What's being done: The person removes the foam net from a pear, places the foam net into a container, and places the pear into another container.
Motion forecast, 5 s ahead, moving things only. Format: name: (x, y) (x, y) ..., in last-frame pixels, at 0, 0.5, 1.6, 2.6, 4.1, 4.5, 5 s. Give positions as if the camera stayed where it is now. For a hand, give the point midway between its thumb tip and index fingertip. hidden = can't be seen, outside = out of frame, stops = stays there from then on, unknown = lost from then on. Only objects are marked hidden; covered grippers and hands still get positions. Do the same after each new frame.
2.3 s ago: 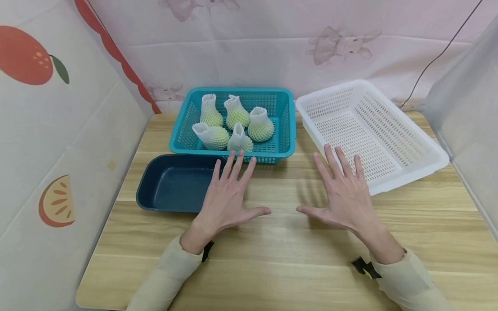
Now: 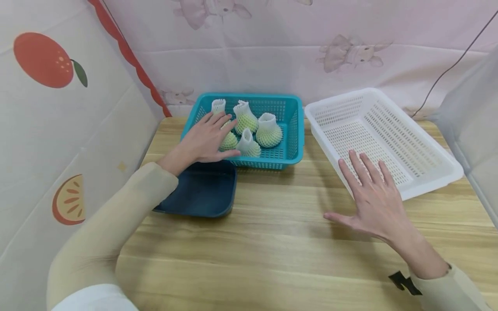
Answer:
green pear: (248, 147) (248, 147) (248, 147) (256, 148) (255, 143) (253, 139) (252, 135)
white foam net: (247, 143) (247, 143) (247, 143) (258, 146) (257, 141) (255, 137) (253, 132)
left hand: (235, 137) (240, 137) (247, 144) (252, 146) (251, 142) (248, 138) (248, 135)

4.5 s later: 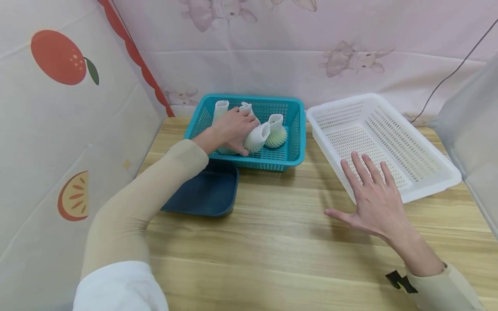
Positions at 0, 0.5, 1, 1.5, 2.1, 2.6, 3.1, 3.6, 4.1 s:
green pear: (255, 140) (255, 136) (261, 147) (271, 171) (279, 193) (283, 210) (282, 213) (281, 214) (281, 217)
white foam net: (258, 138) (256, 134) (260, 145) (269, 168) (279, 191) (282, 209) (281, 212) (281, 213) (281, 216)
left hand: (250, 139) (250, 136) (255, 150) (263, 173) (271, 196) (276, 211) (275, 213) stops

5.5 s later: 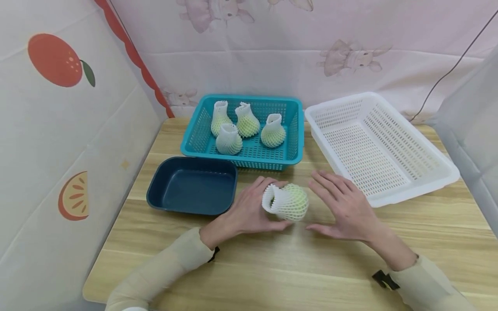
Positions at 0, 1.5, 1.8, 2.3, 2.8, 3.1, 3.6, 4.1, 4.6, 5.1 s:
green pear: (290, 202) (301, 202) (301, 203) (297, 205) (295, 206) (294, 207) (294, 209) (290, 206) stops
white foam net: (286, 201) (291, 202) (293, 203) (293, 205) (292, 207) (292, 208) (292, 210) (290, 206) stops
right hand: (303, 203) (301, 203) (301, 204) (298, 206) (292, 209) (290, 209) (289, 210) (302, 202) (306, 201) (300, 205)

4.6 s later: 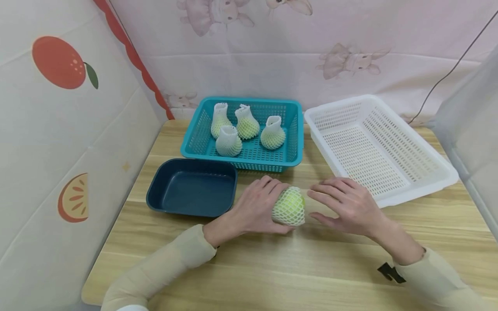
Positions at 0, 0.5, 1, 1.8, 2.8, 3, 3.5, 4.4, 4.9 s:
green pear: (289, 206) (290, 206) (290, 209) (292, 209) (302, 204) (305, 203) (312, 202) (331, 194) (334, 192)
white foam net: (289, 207) (289, 205) (290, 208) (290, 210) (288, 205) (286, 204) (277, 203) (238, 186) (217, 178)
left hand: (288, 207) (287, 207) (288, 209) (290, 209) (283, 203) (281, 202) (268, 203) (226, 188) (207, 180)
right hand: (305, 203) (300, 207) (297, 209) (294, 209) (303, 205) (307, 204) (315, 202) (333, 194) (336, 192)

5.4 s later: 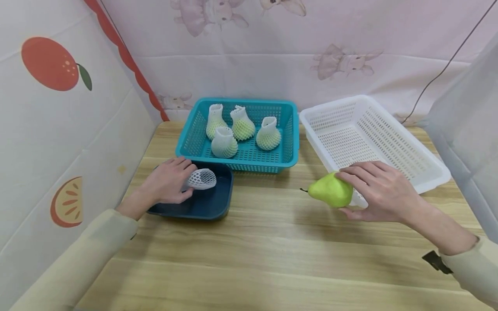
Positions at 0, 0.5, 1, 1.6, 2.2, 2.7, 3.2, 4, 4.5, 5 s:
green pear: (332, 190) (333, 189) (338, 181) (347, 161) (350, 149) (353, 139) (348, 131) (335, 132) (331, 136) (332, 137)
left hand: (191, 180) (195, 183) (203, 183) (223, 186) unknown
right hand: (334, 190) (335, 189) (340, 180) (350, 162) (353, 149) (356, 139) (351, 134) (334, 133) (331, 138) (332, 139)

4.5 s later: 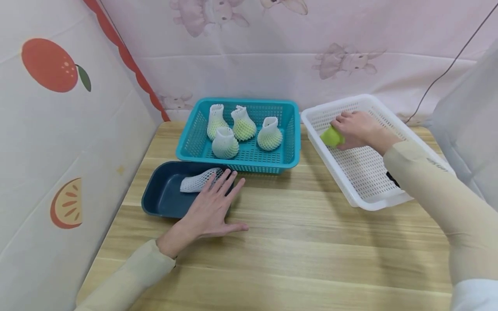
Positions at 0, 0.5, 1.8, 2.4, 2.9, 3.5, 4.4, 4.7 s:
right hand: (333, 138) (334, 139) (333, 126) (340, 143) (341, 160) (338, 179) (334, 188) (333, 189)

